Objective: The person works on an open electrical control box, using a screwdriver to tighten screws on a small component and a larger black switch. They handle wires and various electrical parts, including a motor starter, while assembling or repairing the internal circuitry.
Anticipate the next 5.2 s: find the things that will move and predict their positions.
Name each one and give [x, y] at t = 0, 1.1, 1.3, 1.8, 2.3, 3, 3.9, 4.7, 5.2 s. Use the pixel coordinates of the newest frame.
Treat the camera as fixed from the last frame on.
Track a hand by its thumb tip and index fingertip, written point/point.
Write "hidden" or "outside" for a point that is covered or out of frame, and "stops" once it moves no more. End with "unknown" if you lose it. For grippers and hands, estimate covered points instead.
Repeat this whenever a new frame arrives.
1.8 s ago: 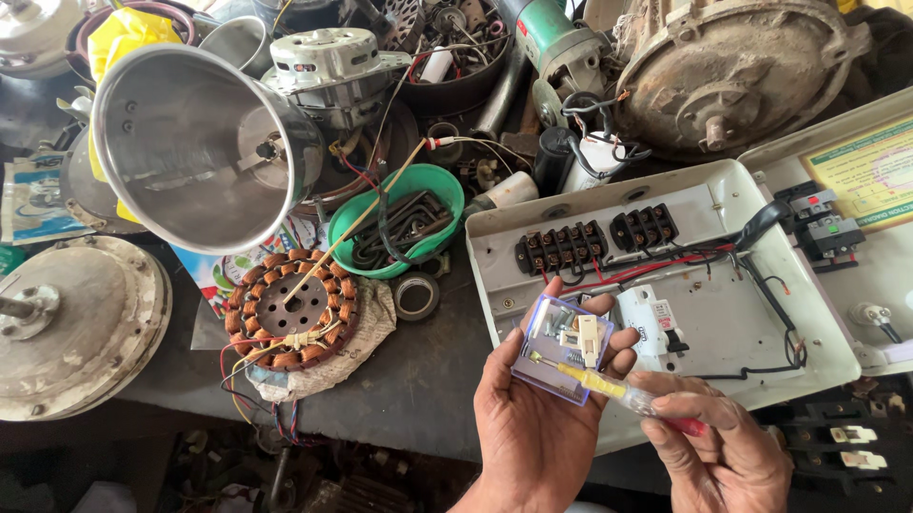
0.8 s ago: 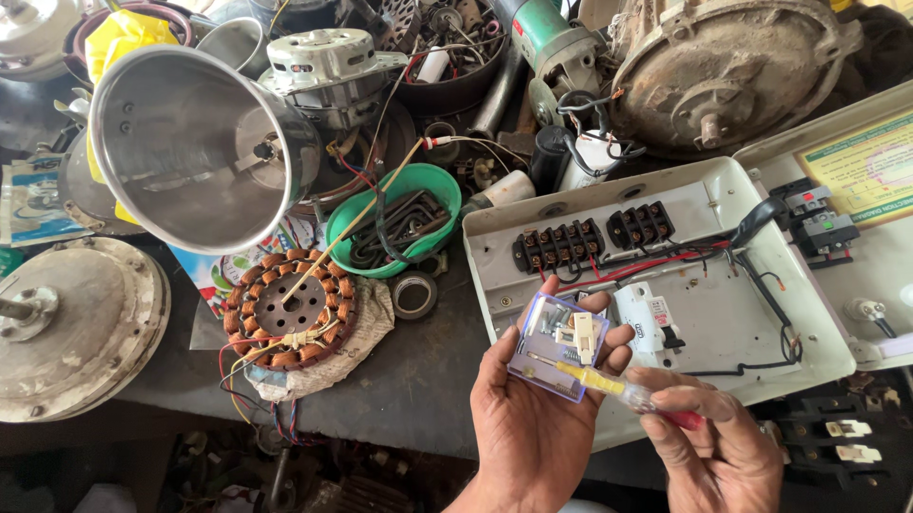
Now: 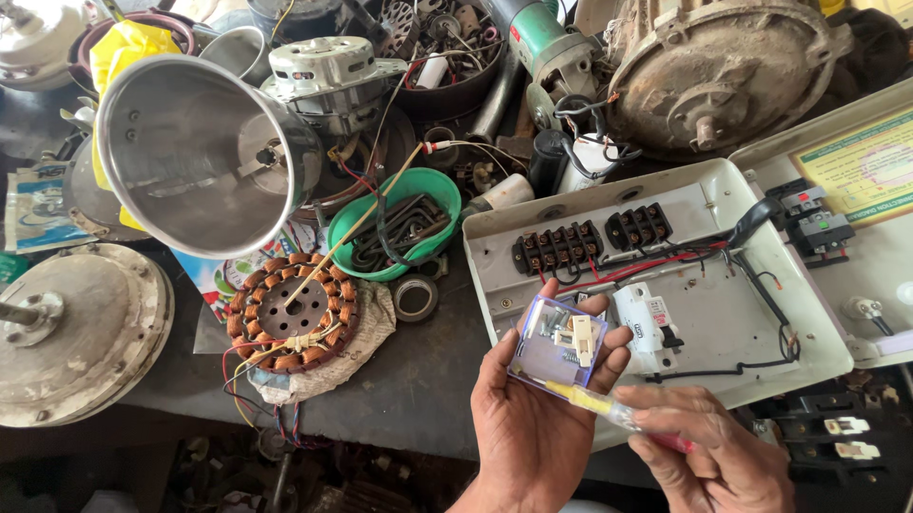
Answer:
right hand: [632, 436]/[645, 414] [624, 444]/[642, 431] [622, 437]/[639, 423] [615, 432]/[628, 421] [625, 430]/[631, 411] [627, 428]/[634, 405] [621, 430]/[638, 413] [624, 417]/[630, 397] [624, 433]/[641, 413]

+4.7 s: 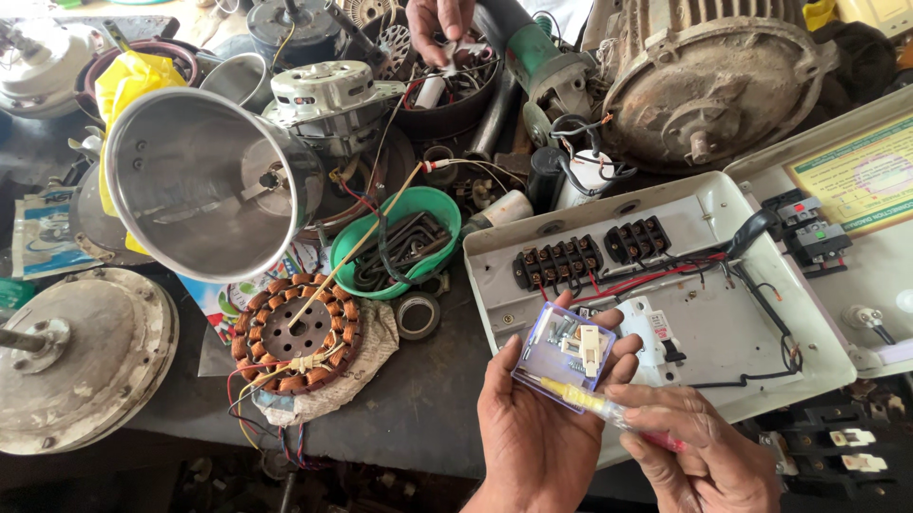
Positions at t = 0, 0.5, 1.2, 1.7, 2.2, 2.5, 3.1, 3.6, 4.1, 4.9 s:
small clear purple plastic parts box: [565, 356] [566, 357] [566, 357] [567, 353] [549, 333] [562, 340] [562, 288] [568, 254] stops
yellow tester screwdriver with red cap: [602, 408] [605, 420] [607, 418] hidden hidden hidden hidden [705, 261] [679, 255] hidden
left hand: [512, 335]/[570, 296] [514, 336]/[572, 298] [515, 334]/[572, 298] [516, 334]/[570, 296] [521, 338]/[570, 295] [520, 340]/[565, 298] [514, 274]/[559, 239] [526, 249]/[549, 230] [527, 244]/[548, 224] [522, 273]/[536, 247]
right hand: [629, 428]/[634, 408] [629, 444]/[644, 424] [632, 446]/[646, 428] [642, 404]/[652, 363] [537, 365]/[559, 349] [563, 361]/[577, 345] [643, 248]/[639, 230] [602, 230]/[603, 215] [593, 229]/[594, 222] [595, 225]/[594, 216]

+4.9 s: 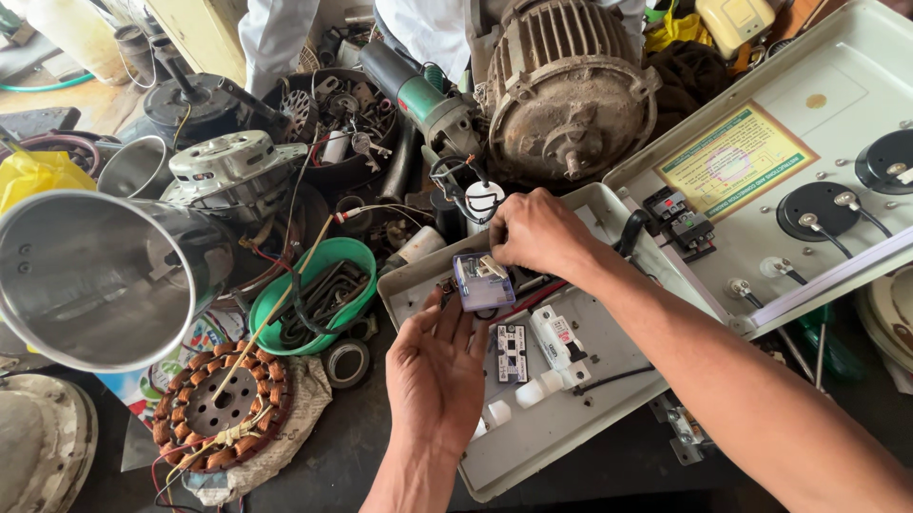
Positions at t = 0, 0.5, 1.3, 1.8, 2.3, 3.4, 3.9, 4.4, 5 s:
small clear purple plastic parts box: [484, 281] [482, 282] [485, 295] [501, 310] stops
yellow tester screwdriver with red cap: hidden hidden hidden hidden outside [867, 428] [837, 418] [842, 428] [831, 426]
left hand: [429, 312]/[443, 285] [426, 329]/[436, 296] [431, 345]/[439, 312] [443, 389]/[431, 330] [783, 500]/[730, 382] [768, 468]/[755, 400] [764, 467]/[757, 415] [756, 472]/[756, 431] [756, 473]/[747, 419]
right hand: [503, 254]/[501, 247] [503, 251]/[502, 246] [493, 254]/[488, 248] [587, 229]/[580, 212] [880, 401]/[871, 385] [793, 430]/[806, 404] [772, 427]/[790, 406] [771, 429]/[772, 407] [766, 425]/[779, 406]

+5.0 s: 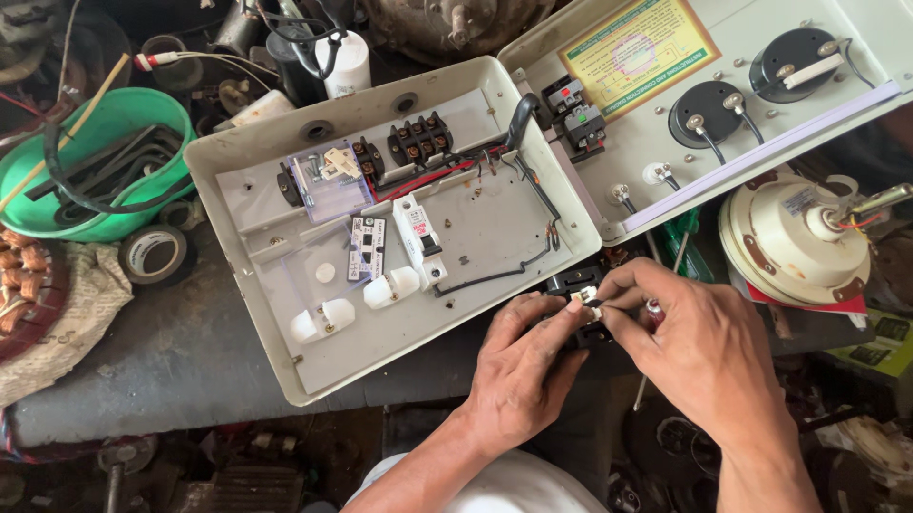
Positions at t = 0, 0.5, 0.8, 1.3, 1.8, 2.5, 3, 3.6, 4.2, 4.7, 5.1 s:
yellow tester screwdriver with red cap: [653, 308] [655, 324] [664, 339] [667, 343] [723, 333] [714, 285] [667, 172] [381, 152] [352, 160] [370, 152] [378, 160]
left hand: [582, 352]/[575, 300] [570, 346]/[591, 318] [579, 344]/[593, 314] [582, 344]/[593, 315] [591, 352]/[588, 318] [345, 200]/[362, 148] [333, 189]/[342, 95] [319, 188]/[331, 94] [318, 188]/[334, 99] [324, 193]/[332, 103] [326, 195]/[331, 104]
right hand: [599, 309]/[614, 291] [610, 315]/[616, 293] [616, 321]/[621, 294] [614, 320]/[622, 291] [674, 297]/[673, 269] [711, 225]/[732, 205] [650, 188]/[688, 133] [389, 179]/[356, 131] [391, 185]/[355, 154] [396, 170]/[367, 139] [399, 185]/[358, 142]

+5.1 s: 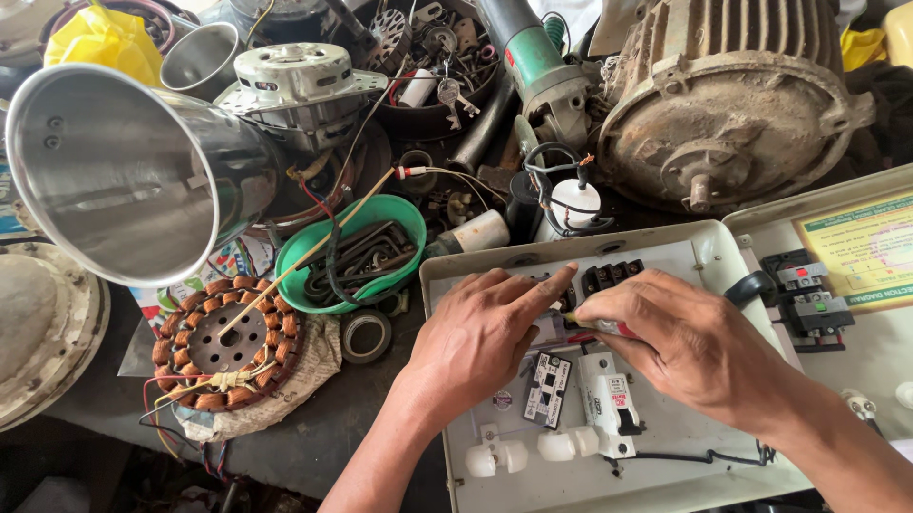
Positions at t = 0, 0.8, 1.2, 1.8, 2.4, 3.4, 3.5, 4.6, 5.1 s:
yellow tester screwdriver with red cap: [599, 323] [603, 308] [583, 308] [598, 271] [605, 277] [573, 311] [573, 310] [651, 266] [714, 379]
left hand: [531, 332]/[567, 258] [525, 328]/[562, 259] [522, 323]/[558, 254] [521, 330]/[556, 254] [529, 334]/[568, 260] [533, 338]/[562, 257] [532, 337]/[558, 258] [558, 305]/[625, 239] [575, 319]/[601, 220]
right hand: [608, 347]/[590, 308] [622, 332]/[597, 295] [596, 338]/[578, 290] [590, 281]/[613, 230] [592, 288]/[619, 246] [574, 328]/[573, 290] [577, 322]/[579, 284] [641, 264]/[657, 228] [697, 389]/[697, 362]

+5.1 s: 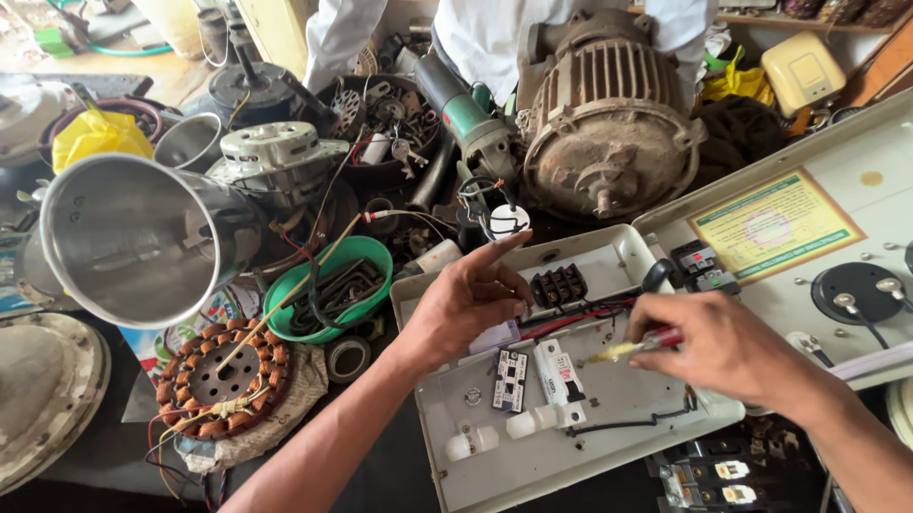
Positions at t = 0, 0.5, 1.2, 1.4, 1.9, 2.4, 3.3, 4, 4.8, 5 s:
yellow tester screwdriver with red cap: [635, 346] [633, 406] stops
small metal coil spring: hidden [559, 319] [560, 312] [557, 312] [555, 298] [494, 297] [491, 292] [488, 292] [494, 302] [496, 302]
left hand: [517, 312]/[525, 232] [551, 317]/[541, 249] [545, 307]/[531, 243] [537, 304]/[530, 249] [523, 304]/[513, 248] [479, 293]/[460, 238] [477, 295]/[459, 243] [480, 298]/[467, 244] [492, 309]/[467, 228] [495, 310]/[469, 228]
right hand: [630, 362]/[628, 341] [571, 350]/[574, 321] [575, 321]/[570, 304] [577, 320]/[572, 302] [563, 309]/[559, 297] [506, 306]/[507, 291] [502, 294]/[496, 285] [498, 300]/[493, 284] [505, 300]/[495, 296] [511, 305]/[503, 299]

